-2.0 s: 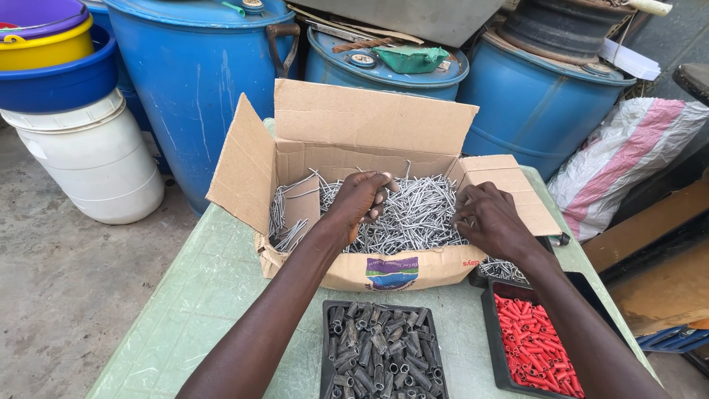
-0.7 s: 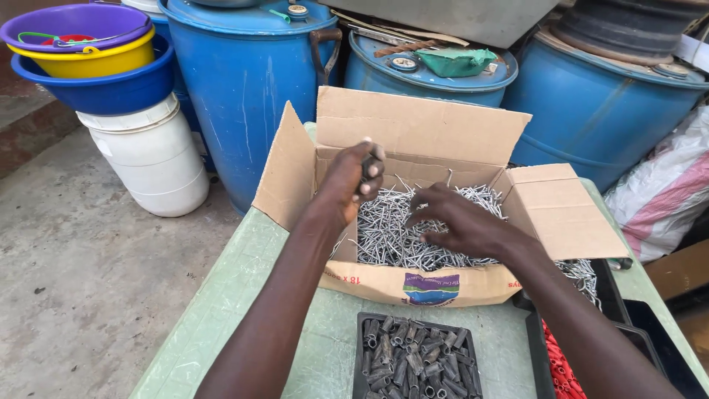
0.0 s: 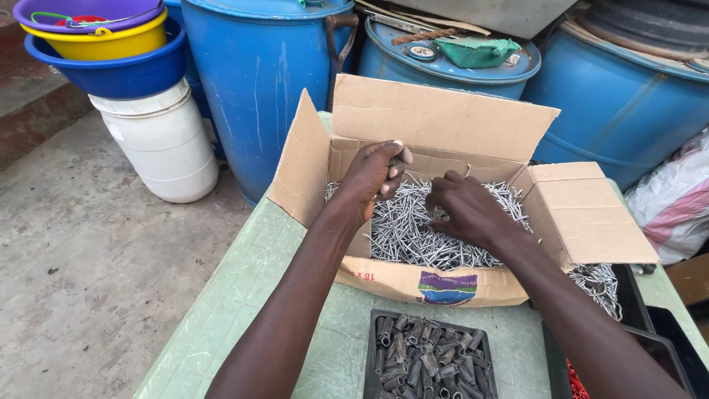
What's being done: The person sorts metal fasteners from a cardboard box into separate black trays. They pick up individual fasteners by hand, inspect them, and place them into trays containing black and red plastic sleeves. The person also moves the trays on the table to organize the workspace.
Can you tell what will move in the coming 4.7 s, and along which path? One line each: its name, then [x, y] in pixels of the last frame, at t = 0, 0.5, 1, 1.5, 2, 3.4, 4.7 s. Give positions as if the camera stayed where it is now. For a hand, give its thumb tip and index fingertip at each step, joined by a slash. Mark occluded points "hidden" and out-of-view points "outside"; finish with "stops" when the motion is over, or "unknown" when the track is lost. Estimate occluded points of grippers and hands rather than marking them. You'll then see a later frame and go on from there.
tangled bunch of metal fasteners: hidden hidden hidden hidden [412, 240] [399, 232] [397, 219]
left hand: [399, 146]/[412, 158] [403, 151]/[415, 162] [417, 167]/[430, 176] [417, 153]/[427, 167] [415, 152]/[426, 167] [413, 149]/[424, 164] [402, 137]/[415, 148]
right hand: [434, 227]/[431, 218] [429, 219]/[424, 212] [442, 195]/[437, 188] [412, 247]/[401, 202] [401, 274]/[385, 233] [399, 251]/[376, 236] [406, 238]/[399, 209]

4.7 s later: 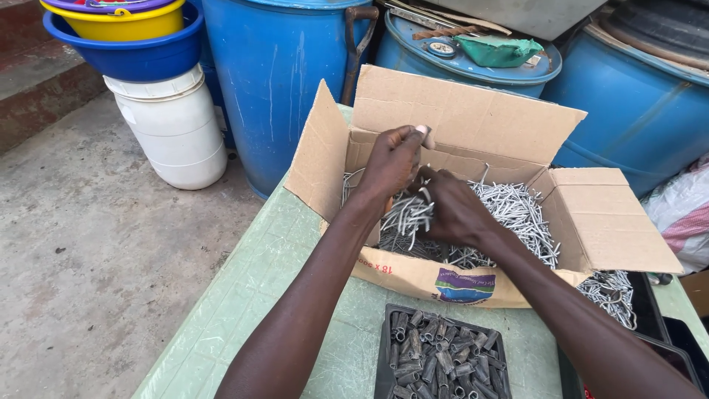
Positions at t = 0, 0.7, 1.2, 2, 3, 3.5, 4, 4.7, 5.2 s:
tangled bunch of metal fasteners: [412, 215] [498, 178] [519, 170] [515, 185] [487, 205] stops
handful of black sleeves: [410, 156] [398, 150] [398, 152] [403, 154] [412, 159] [420, 163] [425, 175] [424, 176] [423, 204]
small handful of black sleeves: hidden hidden hidden hidden hidden [532, 204] [573, 182] [543, 219] [526, 218]
left hand: [424, 132]/[436, 143] [407, 123]/[422, 135] [408, 126]/[422, 138] [413, 128]/[426, 141] [414, 139]/[423, 159] [429, 149]/[435, 167] [453, 149]/[433, 181] [442, 158]/[442, 180] [442, 201]/[441, 208]
right hand: [420, 235]/[414, 205] [498, 184]/[504, 179] [523, 168]/[526, 166] [494, 202]/[497, 175] [514, 235]/[493, 219] [533, 212]/[523, 202] [546, 185]/[543, 181] [521, 226]/[509, 208] [513, 229]/[506, 217]

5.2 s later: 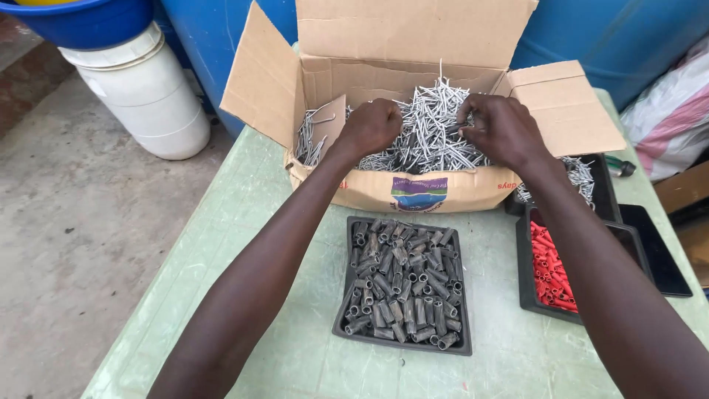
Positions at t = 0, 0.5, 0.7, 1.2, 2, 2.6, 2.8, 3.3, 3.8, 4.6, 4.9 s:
handful of black sleeves: [382, 125] [393, 139] [392, 132] [379, 104] [354, 114] [350, 121] [343, 107] [382, 116] [401, 104] [355, 119] [358, 129]
small handful of black sleeves: [479, 122] [492, 113] [537, 102] [495, 111] [536, 84] [544, 119] [535, 128] [458, 120] [462, 123] [518, 110] [517, 92]
left hand: [400, 118]/[401, 128] [411, 142]/[401, 139] [410, 130]/[404, 131] [382, 89]/[390, 88] [368, 115]/[372, 116] [360, 130]/[361, 126] [360, 115]/[361, 118] [404, 119]/[406, 131] [428, 104]/[424, 125] [369, 128]/[370, 134] [361, 138]/[364, 137]
right hand: [467, 135]/[460, 124] [473, 124]/[468, 111] [533, 73]/[516, 78] [470, 116]/[471, 115] [520, 71]/[511, 86] [537, 76]/[522, 96] [531, 84]/[526, 116] [448, 83]/[443, 92] [444, 83]/[436, 93] [518, 75]/[496, 77] [508, 54]/[488, 37]

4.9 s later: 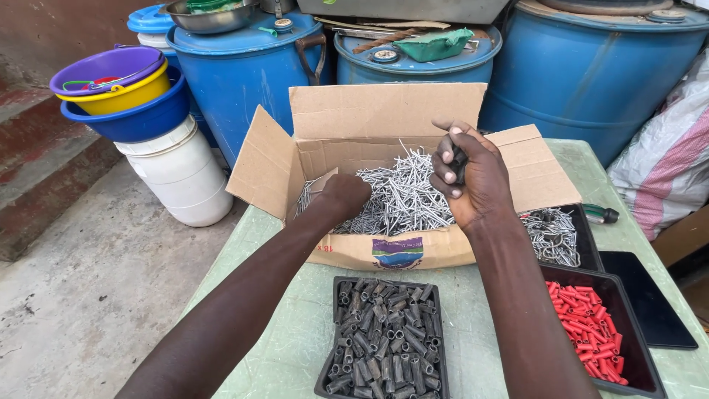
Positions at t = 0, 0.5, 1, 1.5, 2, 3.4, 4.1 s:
handful of black sleeves: [352, 194] [340, 166] [366, 162] [391, 179] [426, 219] [398, 326] [398, 326]
small handful of black sleeves: [458, 164] [446, 168] [396, 194] [398, 193] [433, 230] [408, 331] [408, 331]
left hand: [356, 201]/[359, 200] [343, 175]/[345, 172] [369, 139]/[379, 138] [417, 145]/[426, 158] [465, 199]/[459, 171] [376, 305]/[392, 273] [382, 307]/[404, 287]
right hand: [449, 134]/[433, 121] [437, 143]/[425, 135] [400, 163]/[382, 175] [392, 178]/[379, 188] [411, 215]/[400, 225] [427, 286]/[397, 275] [445, 278]/[410, 267]

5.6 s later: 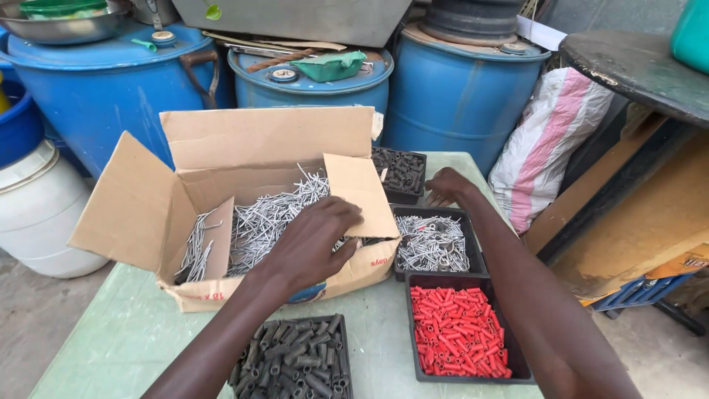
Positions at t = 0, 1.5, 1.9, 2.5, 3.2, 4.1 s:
black tray heaped with black sleeves: [290, 368] [291, 367] [289, 365] [242, 380] outside outside
black tray of black sleeves: [397, 174] hidden [518, 342] [405, 386] [277, 372] [282, 349]
left hand: [354, 245]/[360, 226] [218, 378]/[225, 363] [223, 356]/[218, 369] [160, 392]/outside outside outside

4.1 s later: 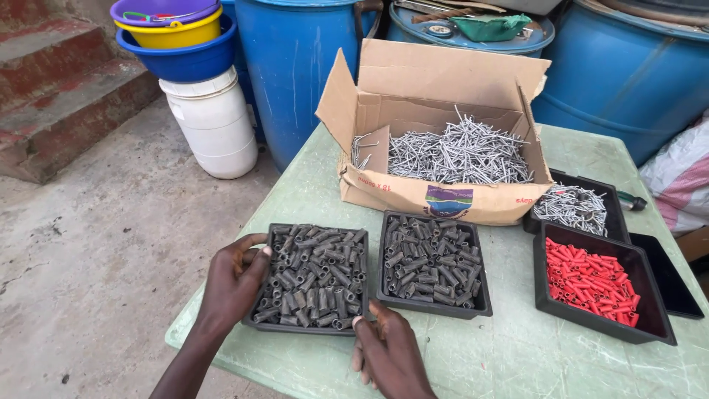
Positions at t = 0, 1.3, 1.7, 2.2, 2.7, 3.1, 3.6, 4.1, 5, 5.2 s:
black tray heaped with black sleeves: [310, 277] [700, 122] [606, 137] [579, 157] [594, 153] stops
left hand: [269, 251]/[274, 236] [644, 92]/[621, 102] [570, 128]/[568, 122] [559, 126]/[543, 141] [653, 54]/[649, 38] [368, 263]/[385, 222] [398, 215]/[410, 185] [386, 201]/[406, 202] [393, 210]/[404, 208] [396, 210]/[402, 207]
right hand: [359, 323]/[370, 294] outside [650, 152]/[644, 155] [619, 169]/[610, 175] [685, 213]/[686, 181] [633, 352]/[642, 311] [651, 356]/[665, 348] [492, 175]/[486, 146] [436, 161]/[431, 157] [449, 136]/[449, 130]

